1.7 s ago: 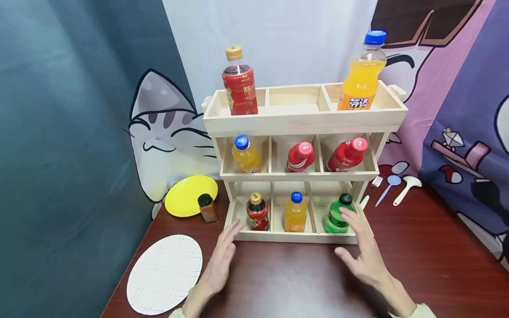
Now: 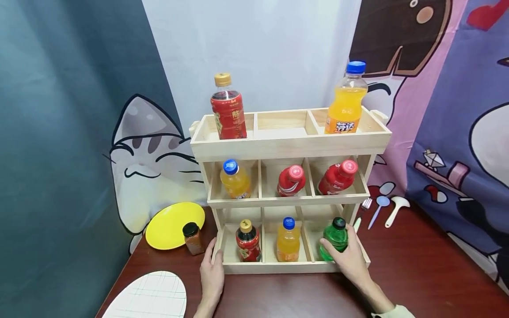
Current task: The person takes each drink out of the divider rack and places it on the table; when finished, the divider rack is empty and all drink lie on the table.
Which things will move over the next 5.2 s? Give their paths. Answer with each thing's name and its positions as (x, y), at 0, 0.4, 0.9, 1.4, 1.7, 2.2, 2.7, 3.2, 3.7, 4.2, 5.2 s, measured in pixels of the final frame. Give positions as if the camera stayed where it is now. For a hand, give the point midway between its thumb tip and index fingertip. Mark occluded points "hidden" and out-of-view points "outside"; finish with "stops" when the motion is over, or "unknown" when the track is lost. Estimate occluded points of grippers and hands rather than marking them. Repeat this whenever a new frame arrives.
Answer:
green soda bottle: (334, 239) (334, 239) (334, 239) (334, 239) (340, 235) (376, 226) (395, 227) (410, 229) (420, 226) (436, 226) (441, 227)
right hand: (331, 234) (331, 233) (331, 233) (333, 233) (340, 228) (379, 217) (400, 218) (416, 220) (424, 229) (437, 234) (434, 243)

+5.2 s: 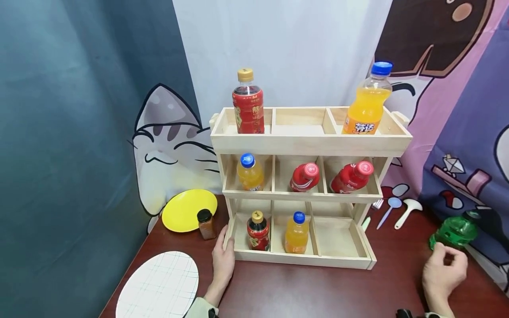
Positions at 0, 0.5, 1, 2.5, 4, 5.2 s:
small orange soda bottle: (297, 234) (297, 234) (297, 234) (297, 234) (358, 222) (406, 224)
right hand: (445, 248) (400, 232) (318, 224) (292, 233) (358, 215) (412, 219)

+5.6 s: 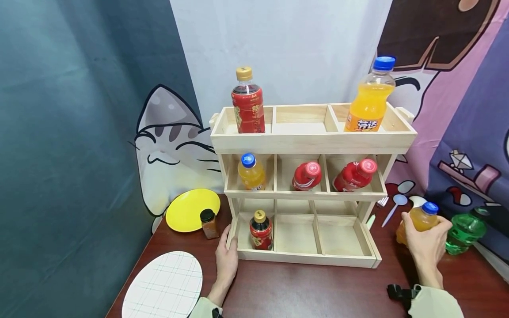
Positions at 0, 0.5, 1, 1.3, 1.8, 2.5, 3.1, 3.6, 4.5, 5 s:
small orange soda bottle: (417, 223) (427, 223) (435, 225) (434, 225) (432, 231) stops
dark tea bottle with red label and gold cap: (261, 231) (261, 231) (261, 231) (261, 231) (261, 231) (261, 231) (261, 229) (261, 232) (268, 226) (287, 224)
right hand: (424, 217) (436, 215) (445, 213) (446, 207) (371, 214) (305, 223) (256, 226) (255, 230) (263, 221) (281, 220)

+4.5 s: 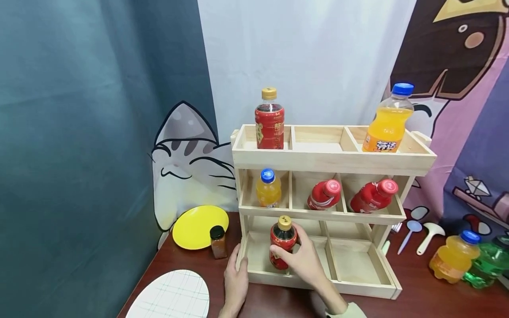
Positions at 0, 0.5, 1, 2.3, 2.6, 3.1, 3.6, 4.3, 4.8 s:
dark tea bottle with red label and gold cap: (282, 243) (304, 242) (334, 248) (432, 251) (429, 251) (427, 250) (427, 250) (428, 238) (428, 238)
right hand: (278, 237) (297, 237) (331, 244) (426, 242) (424, 241) (424, 242) (429, 237) (431, 205) (385, 200)

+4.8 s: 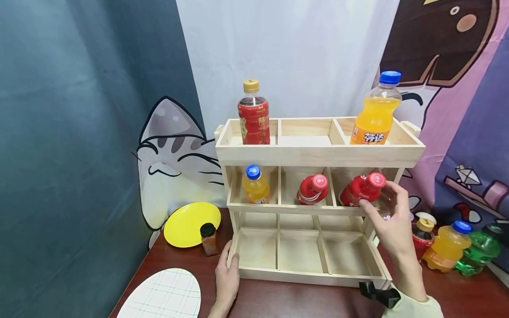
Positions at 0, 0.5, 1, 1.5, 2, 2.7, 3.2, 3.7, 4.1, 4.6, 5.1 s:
red bottle with red cap: (362, 190) (363, 189) (366, 190) (379, 189) (407, 190) (427, 210) (464, 244) (499, 270) (494, 270) (490, 271) (500, 275)
right hand: (374, 194) (358, 191) (361, 191) (374, 188) (407, 187) (430, 207) (467, 238) (506, 259) (504, 263) outside outside

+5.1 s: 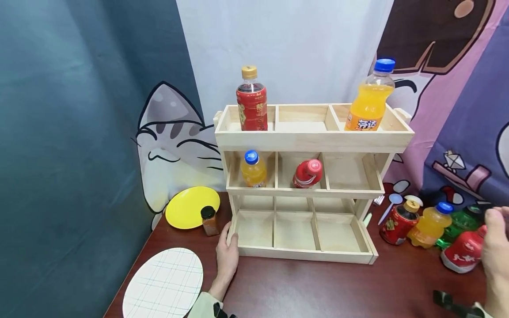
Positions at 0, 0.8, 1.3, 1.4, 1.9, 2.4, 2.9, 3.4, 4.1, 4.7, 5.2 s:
red bottle with white swoosh: (307, 174) (307, 174) (307, 174) (307, 174) (307, 175) (307, 176) (315, 176) (315, 181) (337, 208) (411, 243) (434, 249)
right hand: (495, 211) (337, 178) (309, 175) (306, 174) (304, 175) (304, 176) (310, 174) (311, 183) (334, 208) (415, 240) (443, 245)

